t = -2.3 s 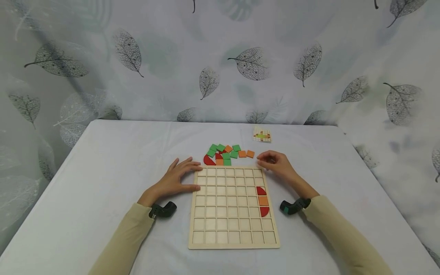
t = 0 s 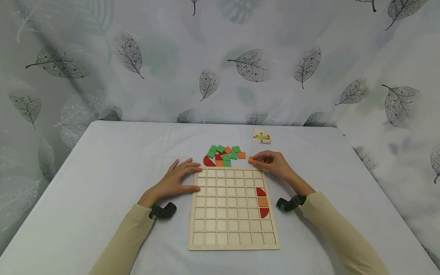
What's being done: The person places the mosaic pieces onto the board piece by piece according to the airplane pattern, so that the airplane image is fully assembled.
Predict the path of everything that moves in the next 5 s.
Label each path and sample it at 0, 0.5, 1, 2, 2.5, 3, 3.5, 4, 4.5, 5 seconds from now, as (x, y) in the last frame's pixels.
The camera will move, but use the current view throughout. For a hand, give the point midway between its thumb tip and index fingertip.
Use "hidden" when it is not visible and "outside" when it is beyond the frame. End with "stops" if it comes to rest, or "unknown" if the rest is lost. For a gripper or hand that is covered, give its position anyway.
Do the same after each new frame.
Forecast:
orange square tile: (252, 160) (253, 163) (254, 165) (255, 179) (256, 186) (256, 194) (254, 200) stops
right hand: (256, 161) (256, 164) (260, 166) (260, 181) (262, 189) (261, 197) (259, 204) (257, 205) (258, 200) (258, 188)

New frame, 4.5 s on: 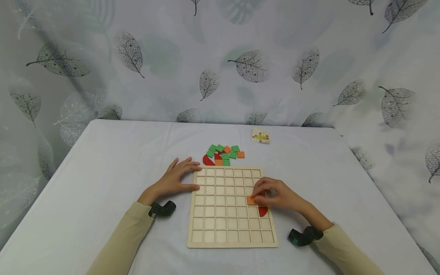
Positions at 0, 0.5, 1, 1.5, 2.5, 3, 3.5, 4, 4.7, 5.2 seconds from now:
orange square tile: (241, 154) (241, 154) (241, 154) (241, 154) (241, 154) (240, 154) (241, 156) (242, 159) (244, 160) (247, 164)
right hand: (257, 199) (257, 187) (255, 178) (252, 170) (248, 157) (245, 156) (244, 158) (246, 160) (248, 162) (251, 165)

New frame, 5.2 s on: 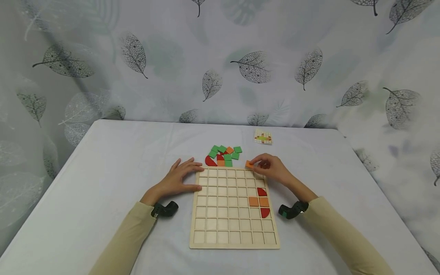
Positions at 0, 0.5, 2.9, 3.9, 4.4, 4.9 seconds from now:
orange square tile: (249, 165) (251, 170) (260, 191) (262, 202) (259, 209) (257, 212)
right hand: (253, 166) (257, 170) (267, 193) (269, 204) (266, 212) (263, 216)

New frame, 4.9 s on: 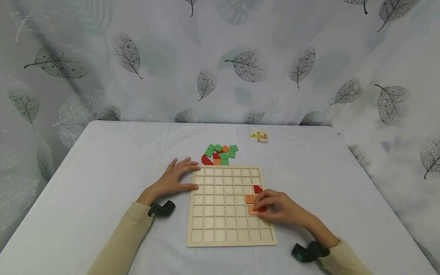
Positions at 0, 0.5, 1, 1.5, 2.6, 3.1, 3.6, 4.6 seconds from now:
right hand: (259, 213) (256, 214) (256, 209) (251, 205) (244, 185) (245, 175) (242, 169) (238, 153)

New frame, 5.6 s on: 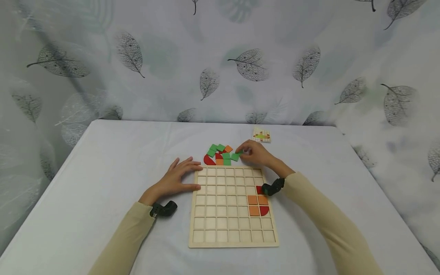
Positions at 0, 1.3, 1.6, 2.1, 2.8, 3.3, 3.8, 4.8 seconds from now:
green square tile: (239, 153) (244, 159) (244, 160) (244, 165) (244, 175) (244, 182) (243, 188) (242, 199)
right hand: (241, 154) (247, 159) (247, 161) (247, 165) (246, 175) (247, 183) (247, 189) (246, 202)

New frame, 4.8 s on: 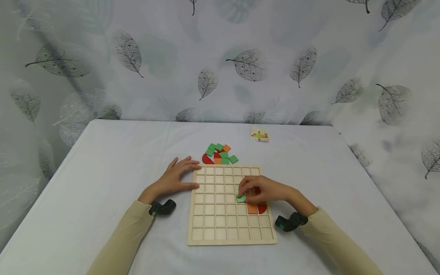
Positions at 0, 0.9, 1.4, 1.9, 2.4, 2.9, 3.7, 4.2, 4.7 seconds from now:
right hand: (244, 200) (241, 190) (242, 182) (240, 175) (241, 165) stops

